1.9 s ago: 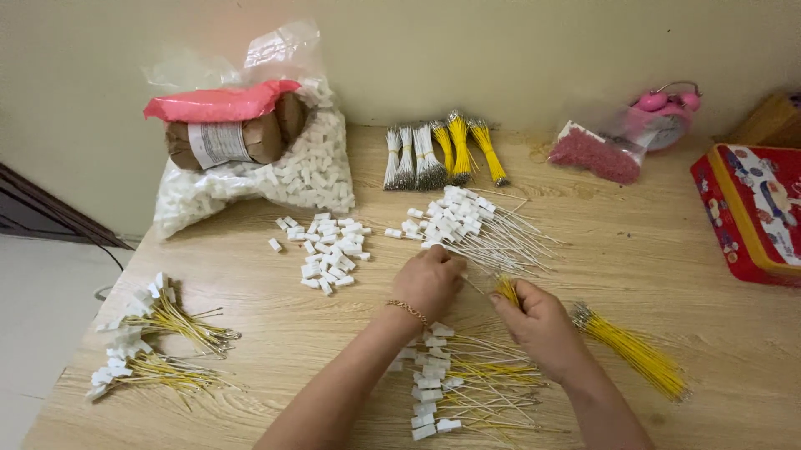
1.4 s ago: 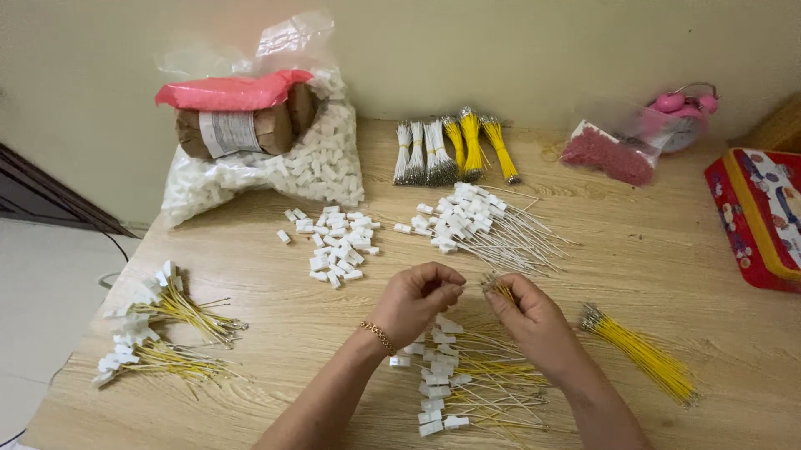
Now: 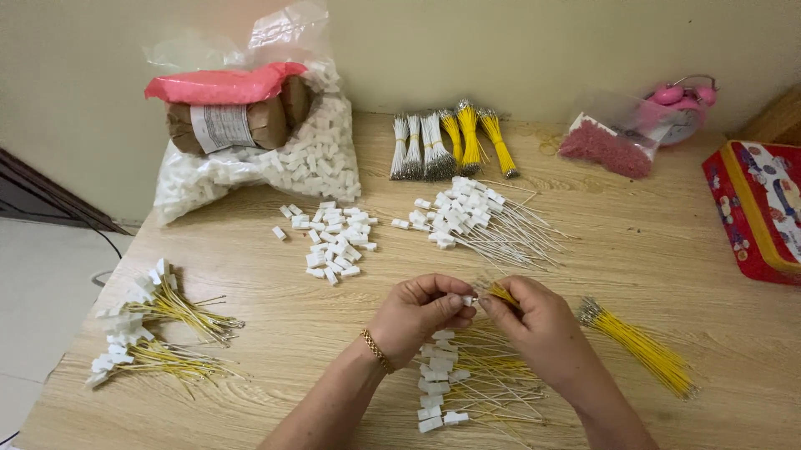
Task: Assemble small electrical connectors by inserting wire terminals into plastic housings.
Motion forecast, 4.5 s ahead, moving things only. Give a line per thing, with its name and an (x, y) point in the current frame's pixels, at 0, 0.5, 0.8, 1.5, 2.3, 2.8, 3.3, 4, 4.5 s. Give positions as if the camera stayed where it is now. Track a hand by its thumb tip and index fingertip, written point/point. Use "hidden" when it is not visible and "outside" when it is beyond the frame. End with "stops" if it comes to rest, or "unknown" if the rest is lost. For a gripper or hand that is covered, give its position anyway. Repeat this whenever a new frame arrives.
small bunch of yellow wires: (498, 292) (492, 295) (492, 296) (511, 277) (524, 275) (507, 280) (500, 282) (493, 292) (493, 297)
white connector with wire: (467, 300) (461, 295) (462, 295) (458, 317) hidden hidden hidden hidden hidden
white connector with wire: hidden hidden hidden hidden (454, 256) (461, 287) (460, 287) (465, 297) (471, 301)
left hand: (458, 302)/(465, 292) (454, 295)/(458, 285) (454, 294)/(461, 285) (465, 311)/(467, 308) (461, 265)/(464, 257) (466, 292)/(472, 290) (463, 291)/(467, 292) (457, 294)/(461, 288) (463, 298)/(465, 297)
right hand: (486, 305)/(489, 308) (487, 308)/(488, 307) (489, 311)/(486, 305) (510, 289)/(498, 291) (506, 287)/(499, 284) (494, 289)/(486, 290) (483, 292)/(475, 283) (482, 307)/(476, 305) (482, 310)/(479, 312)

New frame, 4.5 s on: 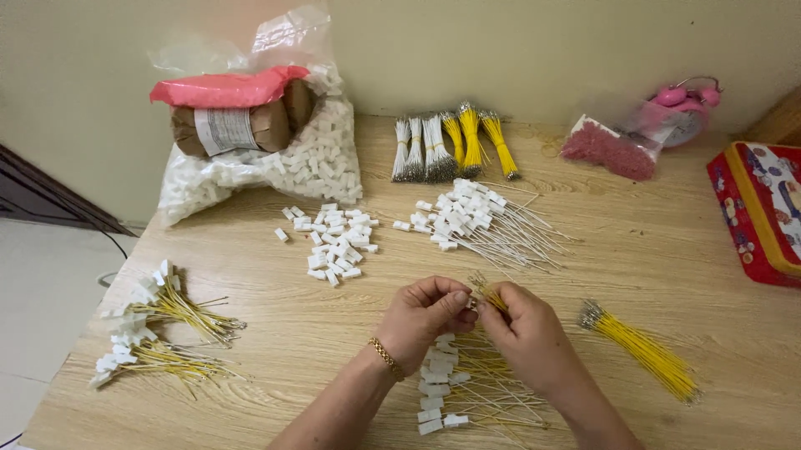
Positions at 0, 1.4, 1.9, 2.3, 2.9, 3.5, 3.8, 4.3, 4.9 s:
small bunch of yellow wires: (493, 297) (512, 266) (483, 284) (491, 289) (497, 293) (490, 288) (494, 286) (532, 262) (508, 268)
white connector with wire: hidden (425, 213) (455, 282) (452, 293) (459, 297) (467, 296) (462, 305) hidden hidden
left hand: (463, 299)/(465, 297) (420, 217)/(422, 209) (458, 290)/(461, 286) (454, 298)/(459, 293) (448, 293)/(456, 289) (460, 293)/(464, 290) (464, 308)/(468, 302) (421, 216)/(424, 204) (428, 222)/(426, 219)
right hand: (482, 311)/(479, 313) (512, 273)/(503, 284) (481, 298)/(477, 296) (478, 303)/(471, 300) (481, 306)/(480, 307) (482, 303)/(484, 313) (489, 291)/(476, 278) (529, 271)/(521, 276) (506, 270)/(493, 279)

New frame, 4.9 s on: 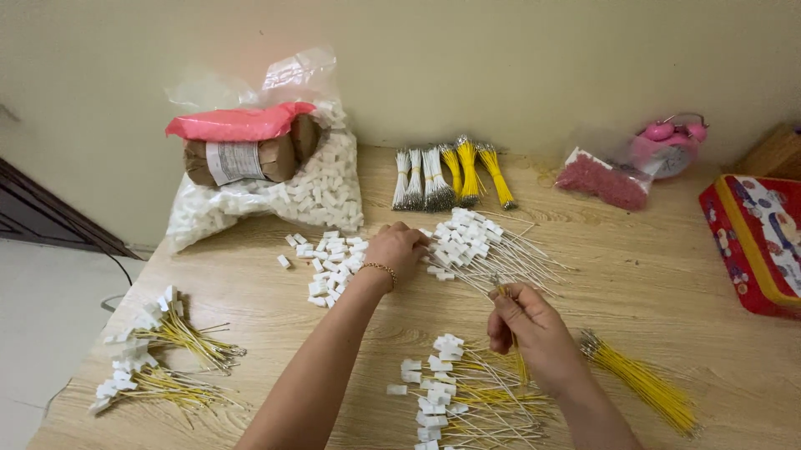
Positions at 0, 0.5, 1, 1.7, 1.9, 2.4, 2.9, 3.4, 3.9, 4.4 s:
small bunch of yellow wires: (503, 295) (479, 301) (488, 316) (496, 315) (490, 320) (493, 320) (552, 284) (536, 303) (511, 312) (487, 325)
white connector with wire: (424, 246) (430, 269) (446, 311) (450, 315) (455, 322) (462, 321) (446, 343) hidden hidden hidden
white connector with wire: hidden hidden hidden hidden hidden hidden hidden (436, 257) (443, 291) (448, 322)
left hand: (426, 248)/(424, 246) (431, 275)/(435, 274) (449, 313)/(452, 316) (444, 309)/(452, 303) (447, 316)/(452, 313) (454, 317)/(456, 312) (447, 330)/(447, 336) (435, 262)/(436, 251) (445, 302)/(452, 286) (436, 311)/(453, 314)
right hand: (501, 297)/(489, 306) (483, 314)/(476, 306) (468, 326)/(465, 311) (476, 326)/(472, 324) (470, 330)/(467, 332) (475, 326)/(474, 330) (552, 290)/(534, 291) (515, 310)/(510, 306) (487, 317)/(481, 308) (475, 337)/(472, 328)

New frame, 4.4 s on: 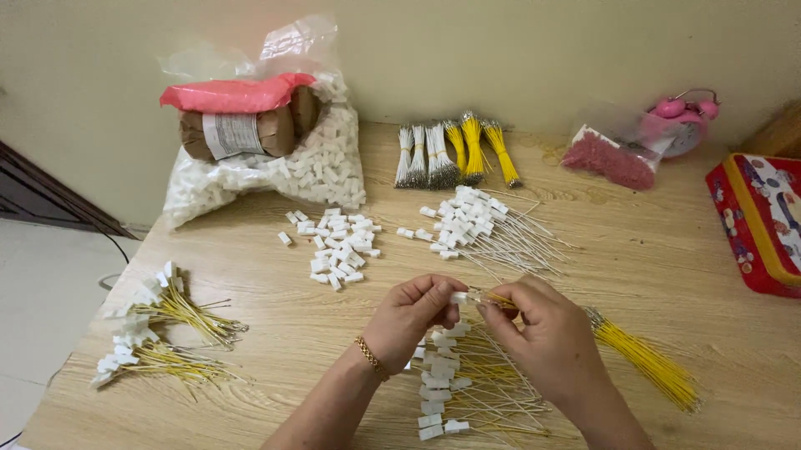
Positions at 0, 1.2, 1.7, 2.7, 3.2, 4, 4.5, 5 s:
small bunch of yellow wires: (501, 300) (499, 304) (554, 264) (495, 286) (488, 293) (498, 301) stops
white connector with wire: (405, 233) (405, 233) (405, 233) (439, 268) (455, 294) (456, 298) (461, 301) (468, 303)
left hand: (448, 287)/(464, 290) (456, 289)/(468, 296) (446, 291)/(446, 298) (443, 282)/(444, 262) (455, 297)/(461, 293) (447, 288)/(457, 293) (448, 289)/(456, 297) (457, 294)/(462, 299)
right hand: (488, 312)/(485, 303) (487, 316)/(485, 315) (544, 274)/(524, 269) (491, 297)/(480, 290) (484, 303)/(477, 297) (492, 313)/(485, 303) (481, 311)/(475, 302) (485, 314)/(483, 313)

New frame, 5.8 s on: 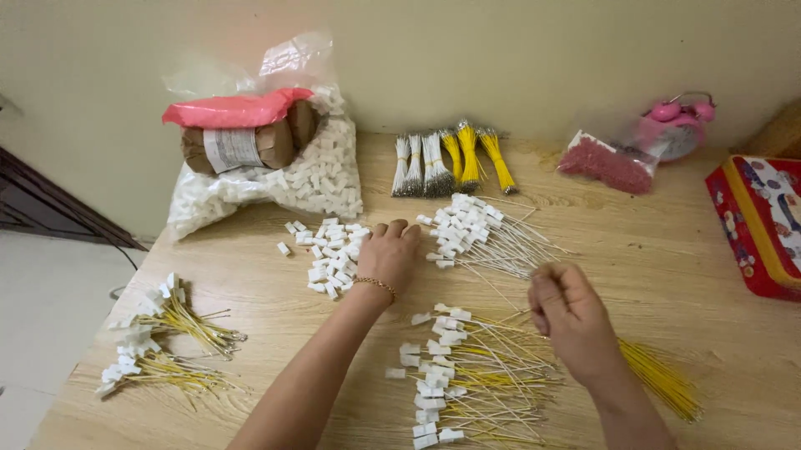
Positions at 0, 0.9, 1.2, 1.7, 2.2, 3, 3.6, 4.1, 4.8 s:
small bunch of yellow wires: (541, 280) (487, 311) (491, 304) (493, 305) (489, 304) (532, 271) (523, 282) (511, 285) (500, 305)
white connector with wire: hidden hidden hidden hidden hidden hidden (447, 250) (443, 271) (449, 296)
left hand: (416, 247)/(413, 228) (453, 305)/(455, 310) (454, 302)/(458, 310) (447, 298)/(453, 296) (452, 303)/(455, 302) (453, 292)/(451, 293) (449, 260)/(446, 252) (447, 282)/(443, 263) (438, 295)/(446, 283)
right hand: (538, 284)/(529, 282) (474, 323)/(470, 319) (474, 314)/(469, 304) (476, 316)/(473, 311) (477, 318)/(474, 319) (523, 276)/(509, 271) (504, 288)/(503, 277) (488, 290)/(481, 281) (476, 308)/(470, 300)

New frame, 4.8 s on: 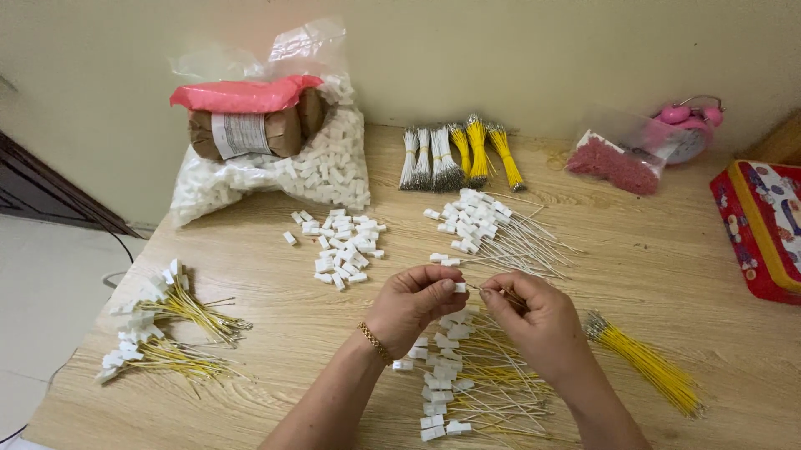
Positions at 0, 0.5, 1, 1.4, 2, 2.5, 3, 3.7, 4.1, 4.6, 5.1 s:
small bunch of yellow wires: (511, 297) (507, 299) (505, 300) (502, 295) (493, 297) (535, 280) (513, 291) (505, 299) (504, 302) (500, 303) hidden
white connector with wire: (459, 288) (464, 293) (466, 296) (470, 298) (472, 304) hidden hidden hidden hidden hidden hidden
white connector with wire: (452, 262) (452, 262) (452, 262) (452, 262) (452, 262) (447, 260) (457, 276) (464, 296) (464, 297) (473, 302) (452, 287)
left hand: (448, 286)/(456, 275) (452, 287)/(461, 279) (455, 291)/(462, 282) (461, 293)/(467, 286) (464, 303)/(470, 296) (447, 267)/(446, 253) (457, 283)/(462, 273) (454, 294)/(465, 291) (455, 294)/(464, 289) (463, 297)/(472, 295) (433, 258)/(433, 248)
right hand: (487, 300)/(481, 292) (486, 305)/(482, 301) (485, 305)/(479, 296) (490, 310)/(484, 309) (485, 307)/(478, 309) (522, 281)/(516, 269) (496, 299)/(492, 292) (493, 311)/(491, 302) (496, 309)/(487, 291) (494, 312)/(491, 307) (514, 295)/(500, 291)

